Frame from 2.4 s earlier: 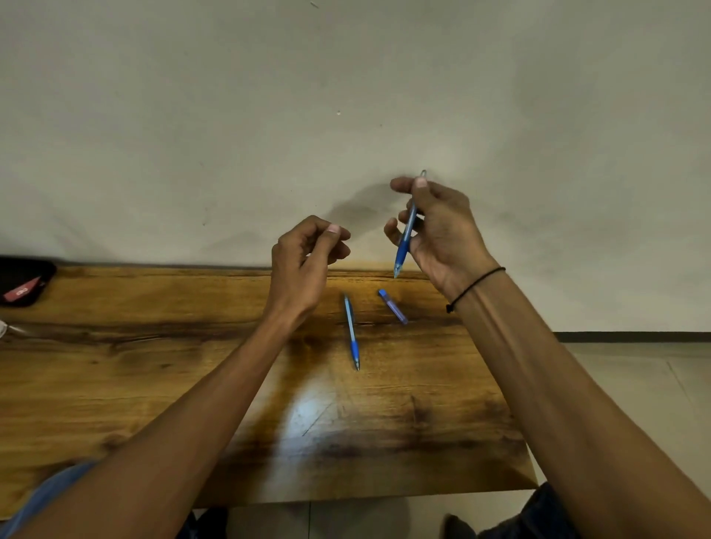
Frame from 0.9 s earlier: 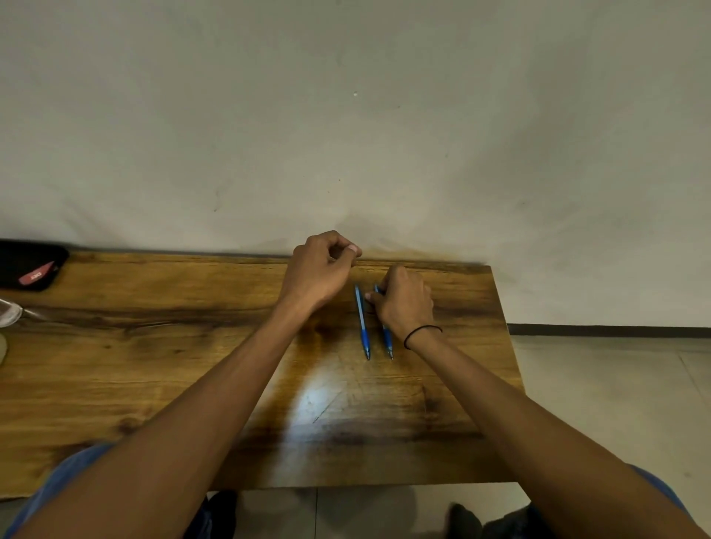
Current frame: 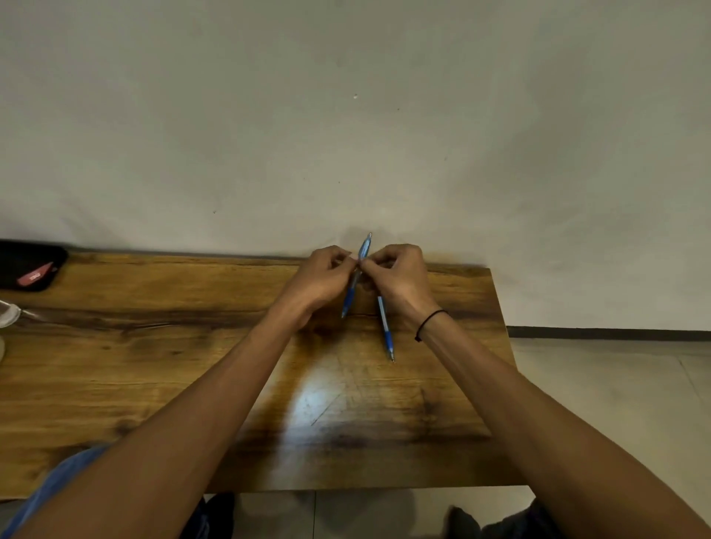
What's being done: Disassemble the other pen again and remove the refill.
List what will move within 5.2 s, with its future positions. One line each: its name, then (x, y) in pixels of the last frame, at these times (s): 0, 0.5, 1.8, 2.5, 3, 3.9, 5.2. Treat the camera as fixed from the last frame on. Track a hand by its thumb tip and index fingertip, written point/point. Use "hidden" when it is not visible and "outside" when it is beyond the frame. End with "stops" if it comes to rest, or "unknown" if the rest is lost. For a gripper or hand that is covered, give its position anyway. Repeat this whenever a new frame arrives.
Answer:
blue mechanical pencil: (357, 275) (360, 256) (349, 266) (342, 268) (341, 271) (344, 272) (324, 303)
small clear pencil end cap: (369, 236) (379, 239) (386, 245) hidden hidden hidden (361, 298)
left hand: (355, 253)/(362, 258) (358, 256)/(365, 247) (345, 270)/(363, 247) (337, 272)/(354, 253) (336, 275)/(353, 255) (341, 275)/(361, 258) (335, 290)/(337, 264)
right hand: (359, 260)/(362, 270) (384, 238)/(384, 244) (390, 246)/(387, 249) (359, 294)/(361, 295) (373, 296)/(367, 291) (373, 260)/(370, 262) (395, 273)/(392, 274)

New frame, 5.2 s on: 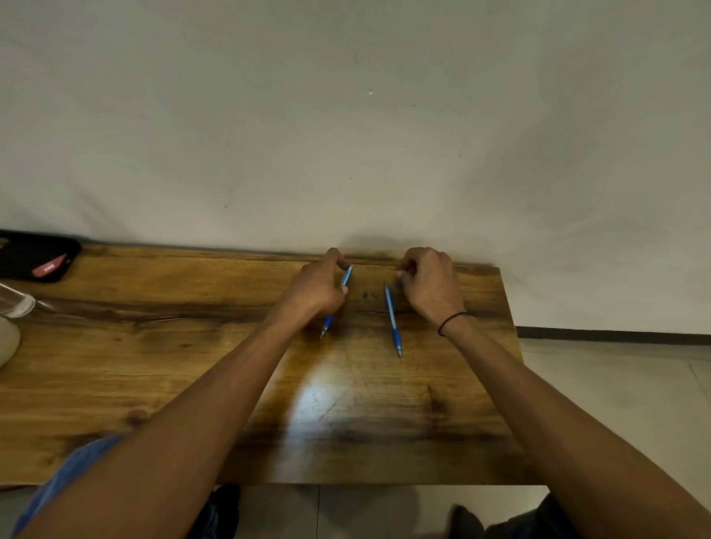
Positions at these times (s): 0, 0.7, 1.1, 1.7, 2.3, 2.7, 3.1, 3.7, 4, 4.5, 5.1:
blue mechanical pencil: (338, 298) (341, 312) (323, 325) stops
translucent purple lead case: hidden (407, 292) (395, 277) (387, 272) (366, 261) (360, 252) (362, 252) (361, 251) (362, 248) stops
small blue lead case cap: hidden (400, 286) (386, 268) (371, 250) (333, 216) (326, 212) (325, 207) stops
left hand: (343, 286)/(346, 261) (345, 297)/(342, 272) (372, 261)/(366, 260) (366, 247)/(366, 250) (341, 220)/(346, 222) (334, 216)/(343, 218) (330, 213)/(341, 213) (332, 210)/(342, 210) stops
right hand: (404, 270)/(401, 271) (405, 290)/(415, 288) (391, 280)/(398, 274) (378, 274)/(391, 267) (362, 268)/(360, 256) (361, 259)/(356, 249) (362, 259)/(357, 245) (361, 257)/(355, 245) (366, 252)/(356, 238) (367, 251)/(358, 233) (368, 254)/(362, 246)

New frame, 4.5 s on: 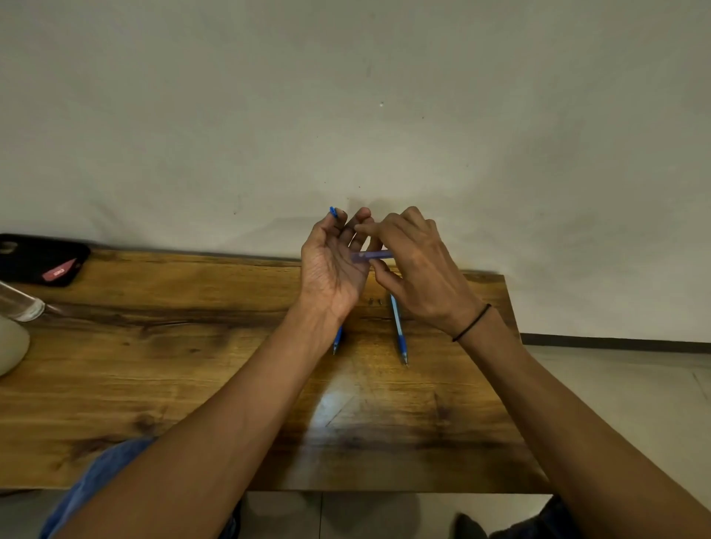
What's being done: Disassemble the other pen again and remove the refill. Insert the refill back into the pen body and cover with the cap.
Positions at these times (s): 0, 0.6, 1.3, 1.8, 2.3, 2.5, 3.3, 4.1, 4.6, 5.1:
translucent purple lead case: (373, 255) (377, 256) (393, 248) (404, 242) (404, 241) (405, 241) (404, 249) (377, 268) (371, 272) (370, 273)
small blue lead case cap: (333, 211) (331, 212) (318, 276) hidden hidden hidden (340, 265) (350, 271) stops
thin pencil lead: hidden hidden (362, 245) (374, 238) (376, 238) (376, 238) (331, 211) (342, 216) (341, 216) (350, 220)
left hand: (342, 216)/(352, 216) (338, 215)/(348, 215) (319, 253)/(324, 248) (353, 233)/(364, 230) (368, 234)/(369, 232) (365, 233)/(368, 230) (332, 233)/(330, 234) (338, 236)/(343, 232) (334, 236)/(345, 232) (340, 237)/(357, 238)
right hand: (375, 258)/(366, 241) (376, 261)/(370, 254) (391, 251)/(385, 241) (399, 243)/(395, 235) (401, 242)/(394, 235) (400, 243)/(394, 234) (398, 250)/(395, 240) (376, 272)/(370, 261) (376, 276)/(367, 267) (378, 279)/(367, 268)

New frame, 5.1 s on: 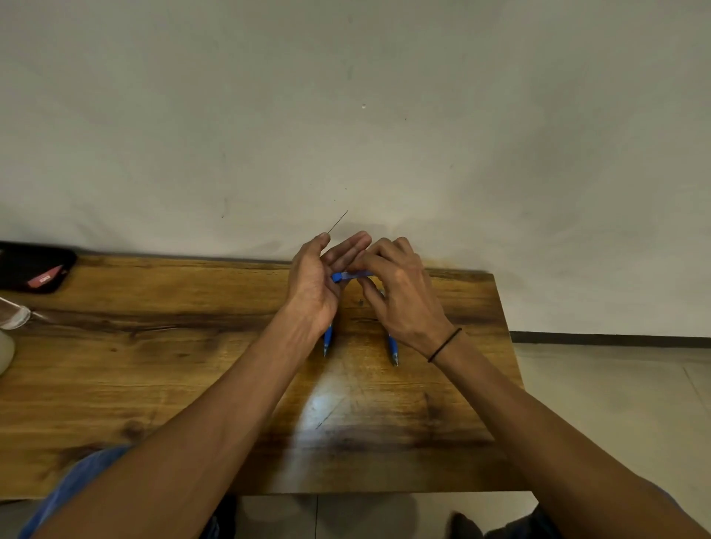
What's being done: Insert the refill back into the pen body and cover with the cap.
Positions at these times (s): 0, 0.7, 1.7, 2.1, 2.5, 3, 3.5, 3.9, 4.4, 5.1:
translucent purple lead case: (358, 275) (353, 280) (354, 283) (365, 288) (365, 287) (363, 264) hidden hidden hidden hidden
small blue lead case cap: (338, 277) (338, 280) (339, 277) (339, 277) (341, 276) (351, 256) (339, 265) (340, 265) (341, 265) (354, 270)
thin pencil lead: (338, 221) (350, 228) (344, 224) (345, 223) (345, 221) (351, 240) (361, 242) (362, 244) (356, 246) (358, 249)
left hand: (327, 239)/(345, 240) (335, 240)/(338, 238) (335, 240)/(354, 244) (336, 237)/(355, 242) (336, 235)/(357, 241) (342, 258)/(360, 258) (352, 270)/(365, 261) (356, 264)/(369, 263) (348, 272)/(352, 261) (344, 255)/(346, 254)
right hand: (365, 280)/(354, 270) (366, 283)/(346, 270) (358, 281)/(346, 268) (355, 281)/(347, 268) (353, 281)/(345, 269) (358, 265)/(355, 253) (349, 280)/(342, 263) (343, 269)/(345, 266) (344, 271)/(346, 264) (357, 272)/(357, 270)

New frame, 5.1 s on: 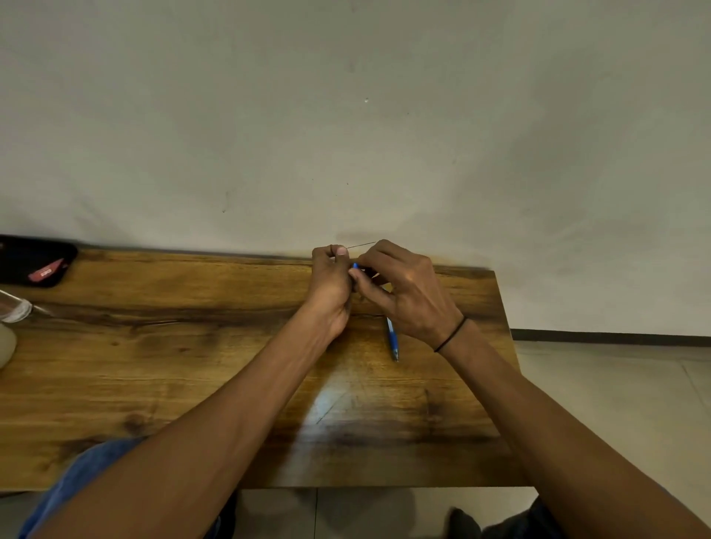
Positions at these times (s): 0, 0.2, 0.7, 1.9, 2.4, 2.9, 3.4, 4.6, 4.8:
translucent purple lead case: hidden (356, 273) (350, 273) (341, 272) (340, 274) (347, 275) (346, 272) (350, 275) (349, 279)
thin pencil lead: (360, 244) (357, 246) (354, 246) (334, 248) (330, 250) (335, 250) (336, 251) (344, 247) (342, 246)
left hand: (345, 251)/(348, 250) (338, 250)/(341, 248) (332, 255)/(335, 252) (311, 257)/(313, 254) (307, 257)/(310, 256) (311, 259)/(313, 258) (310, 259)/(314, 257) (320, 254)/(322, 251) (318, 254)/(320, 249)
right hand: (358, 267)/(358, 266) (358, 260)/(359, 261) (363, 261)/(362, 266) (356, 267)/(361, 279) (355, 268)/(355, 279) (358, 270)/(356, 278) (358, 267)/(360, 266) (361, 273)/(355, 264) (361, 279)/(353, 266)

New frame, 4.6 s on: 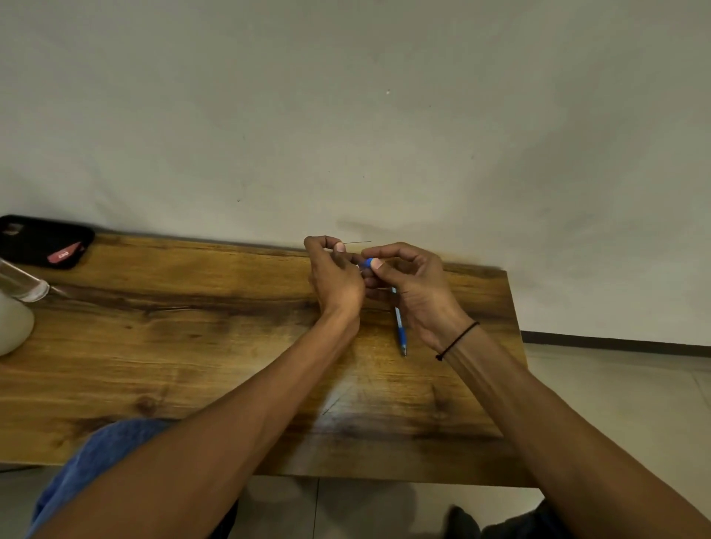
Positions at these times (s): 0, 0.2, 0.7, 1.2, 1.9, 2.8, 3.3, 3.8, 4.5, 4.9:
blue mechanical pencil: hidden hidden hidden hidden hidden (337, 330) (342, 306) (370, 259) (377, 251) (381, 251)
translucent purple lead case: (363, 268) (362, 272) (404, 268) (420, 286) (427, 299) stops
small blue lead case cap: (369, 262) (366, 265) (416, 263) (418, 282) stops
thin pencil lead: (357, 241) (355, 239) (356, 239) (357, 235) (379, 236) (390, 240) (389, 243) (385, 231) stops
left hand: (332, 247)/(335, 244) (331, 247)/(333, 242) (333, 243)/(336, 240) (334, 240)/(337, 237) (362, 242)/(366, 242) (382, 240)/(377, 240) (357, 290)/(334, 282) (371, 261)/(366, 254) (376, 250)/(372, 240) (380, 251)/(376, 240)
right hand: (373, 267)/(367, 258) (373, 273)/(365, 259) (412, 267)/(417, 263) (411, 286)/(423, 281) (395, 255)/(400, 239) (396, 237)/(401, 236) (396, 241)/(400, 239) (401, 222)/(404, 222) (395, 218)/(399, 219) (392, 222)/(396, 221)

